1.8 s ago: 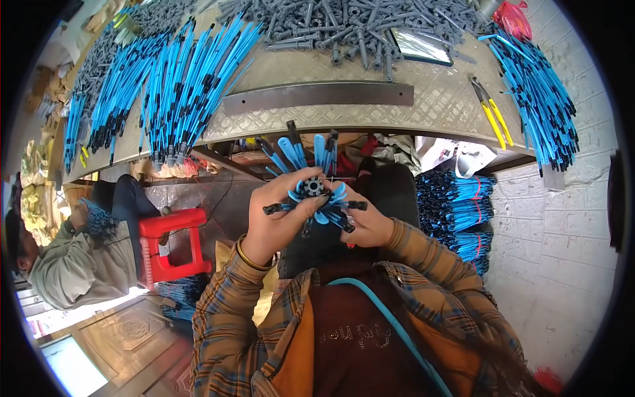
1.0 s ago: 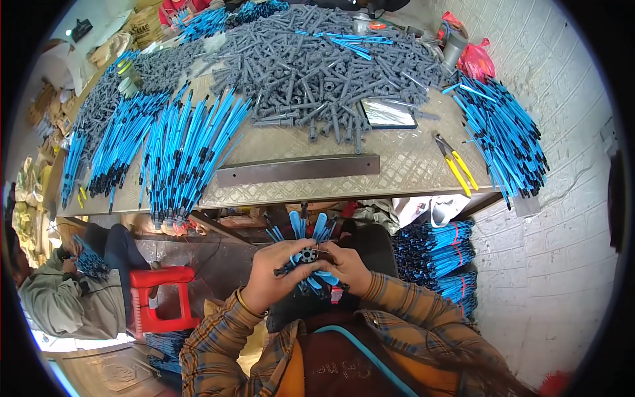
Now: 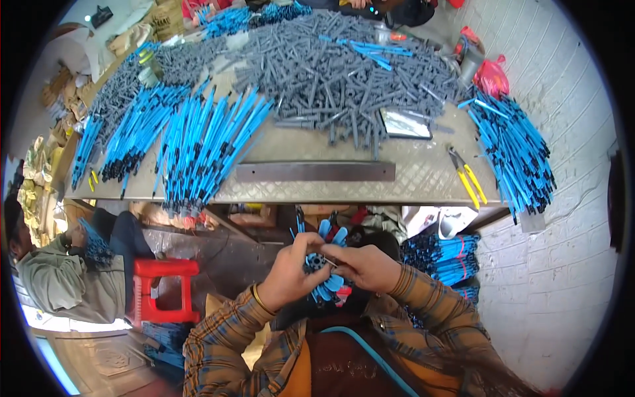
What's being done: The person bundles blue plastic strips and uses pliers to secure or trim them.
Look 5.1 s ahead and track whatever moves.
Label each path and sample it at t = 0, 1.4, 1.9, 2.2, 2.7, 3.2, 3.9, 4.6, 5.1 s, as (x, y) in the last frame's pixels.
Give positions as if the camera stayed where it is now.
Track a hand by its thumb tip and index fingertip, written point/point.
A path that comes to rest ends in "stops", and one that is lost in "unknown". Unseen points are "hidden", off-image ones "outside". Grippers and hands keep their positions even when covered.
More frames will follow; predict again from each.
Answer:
blue rib bundle with grey hub: (319, 262) (322, 259) (327, 252) (335, 247) (326, 253) (325, 252) (323, 258) (329, 266) (327, 260)
yellow-handled pliers: (465, 177) (465, 177) (465, 177) (465, 177) (462, 167) (423, 234) (364, 250) (376, 284) (369, 278)
left hand: (330, 264)/(321, 250) (328, 260)/(320, 249) (332, 261)/(326, 246) (343, 255)/(336, 245) (342, 267)/(338, 261) (341, 269)/(340, 250) (341, 283)/(346, 252) (342, 290)/(349, 265) (340, 285)/(344, 262)
right hand: (336, 273)/(323, 245) (336, 256)/(338, 250) (341, 258)/(334, 247) (353, 242)/(350, 238) (461, 177)/(469, 171) (426, 239)/(426, 228) (390, 256)/(381, 245) (386, 300)/(365, 293) (389, 298)/(369, 271)

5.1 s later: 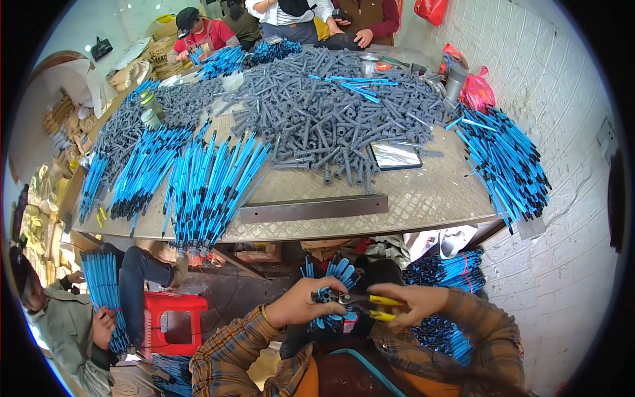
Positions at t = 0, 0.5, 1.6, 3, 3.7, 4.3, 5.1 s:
blue rib bundle with grey hub: (329, 293) (332, 298) (341, 306) (332, 299) (326, 307) (335, 301) (337, 302)
yellow-handled pliers: (371, 306) (372, 310) (383, 327) (371, 311) (359, 325) (372, 318) (377, 306)
left hand: (343, 314)/(346, 293) (346, 321)/(351, 299) (349, 327)/(356, 307) (345, 322)/(355, 297) (334, 332)/(350, 310) (346, 324)/(352, 307) (354, 320)/(359, 299)
right hand: (391, 323)/(371, 299) (394, 331)/(372, 312) (391, 335)/(374, 330) (387, 318)/(383, 324) (374, 335)/(369, 343) (385, 329)/(375, 327) (395, 316)/(397, 304)

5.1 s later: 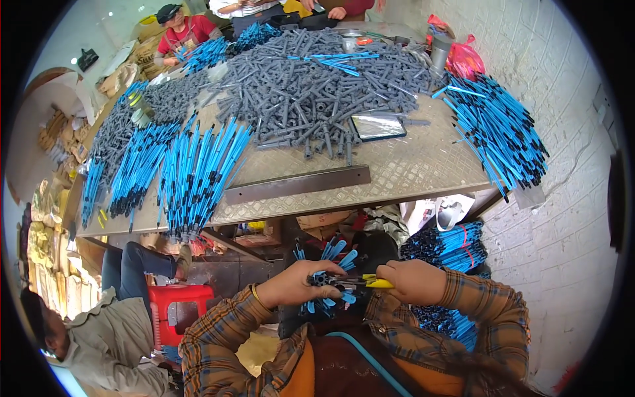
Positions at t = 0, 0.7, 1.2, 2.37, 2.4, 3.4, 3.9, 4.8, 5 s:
blue rib bundle with grey hub: (322, 278) (327, 258) (311, 203) (197, 183) (201, 181) hidden hidden hidden hidden
yellow-handled pliers: (365, 282) (441, 163) stops
bunch of loose blue ribs with black tips: hidden hidden hidden hidden hidden (393, 148) (368, 184) (378, 183) (378, 171)
left hand: (340, 296)/(345, 275) (338, 283)/(345, 254) (164, 211)/(166, 187) (163, 229)/(159, 223) (163, 228)/(158, 222) (358, 145)/(360, 136) (310, 152)/(335, 158) (349, 153)/(362, 159) (345, 147)/(358, 152)
right hand: (384, 292)/(386, 279) (407, 215)/(407, 192) (308, 256)/(297, 240) (210, 186)/(221, 184) (215, 185)/(225, 183) (440, 195)/(441, 179) (414, 255)/(397, 230) (425, 237)/(420, 223) (426, 228)/(421, 214)

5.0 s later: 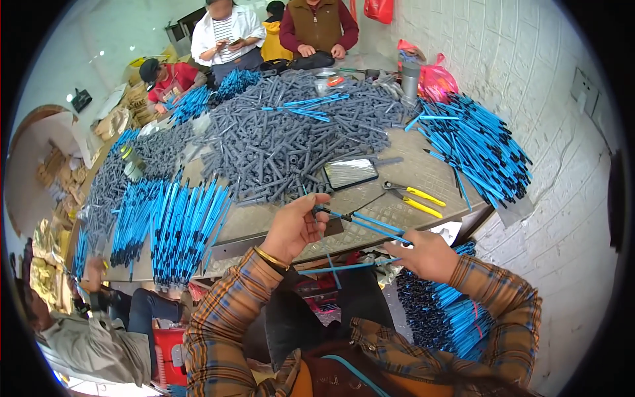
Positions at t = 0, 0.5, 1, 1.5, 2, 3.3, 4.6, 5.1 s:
bunch of loose blue ribs with black tips: (347, 218) (324, 232) (304, 273) (305, 265) (243, 268) (280, 297) (295, 282) (295, 300)
left hand: (313, 199)/(327, 201) (301, 215)/(316, 216) (279, 262)/(295, 255) (314, 274)/(328, 258) (252, 260)/(252, 249) (273, 300)/(285, 303) (280, 275)/(285, 269) (286, 312)/(294, 316)
right hand: (402, 267)/(396, 254) (404, 269)/(382, 262) (476, 183)/(477, 178) (424, 216)/(423, 214) (410, 240)/(397, 247) (445, 154)/(446, 153) (425, 188)/(426, 180) (444, 131)/(445, 129)

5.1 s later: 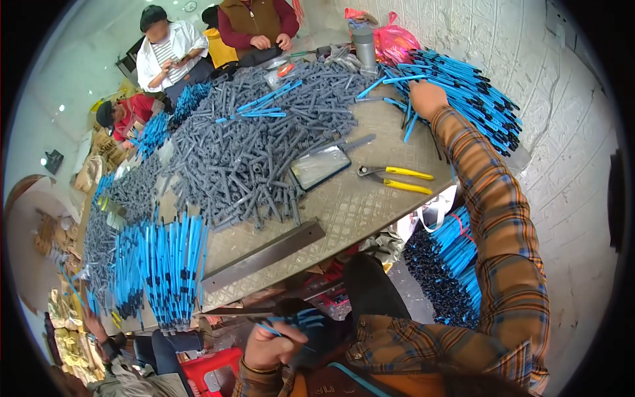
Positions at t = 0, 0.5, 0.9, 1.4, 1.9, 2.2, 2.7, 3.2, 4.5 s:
bunch of loose blue ribs with black tips: (290, 326) (295, 318) (294, 343) (267, 320) (277, 317) (246, 300) (244, 311) (236, 306) (232, 311)
left hand: (283, 339)/(293, 341) (298, 339)/(315, 329) (295, 353)/(311, 327) (262, 316)/(272, 294) (263, 302)/(271, 285) (251, 294)/(249, 279) (242, 299)/(238, 288) (234, 292)/(228, 288) (239, 312)/(242, 301)
right hand: (416, 95)/(416, 93) (417, 93)/(416, 103) (425, 139)/(425, 147) (389, 180)/(391, 187) (422, 227)/(419, 227) (372, 302)/(370, 297) (358, 297)/(356, 290) (350, 312)/(349, 304) (330, 127)/(330, 140)

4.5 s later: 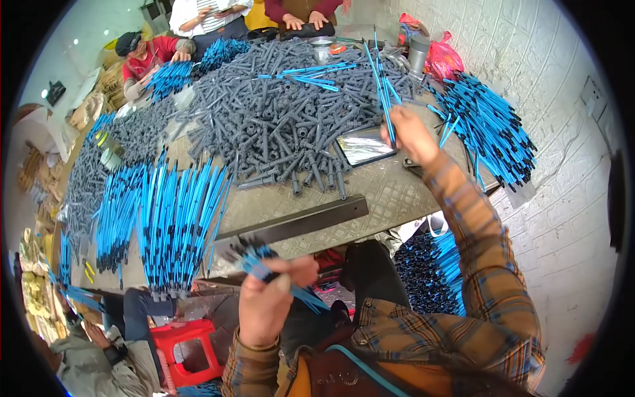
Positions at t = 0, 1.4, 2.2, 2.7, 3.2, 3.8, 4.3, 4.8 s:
bunch of loose blue ribs with black tips: (273, 275) (285, 278) (316, 284) (318, 261) (305, 266) (309, 260) (313, 267) (339, 267)
left hand: (282, 277)/(288, 263) (286, 295)/(288, 286) (319, 299)/(325, 289) (322, 259)/(327, 241) (313, 268)/(316, 239) (297, 254)/(303, 236) (303, 248)/(303, 248) (335, 273)/(341, 269)
right hand: (390, 111)/(385, 123) (391, 137)/(389, 132) (439, 117)/(438, 115) (501, 132)/(500, 127) (497, 131)/(500, 122) (410, 265)/(401, 273) (390, 280)/(377, 284) (429, 123)/(439, 109)

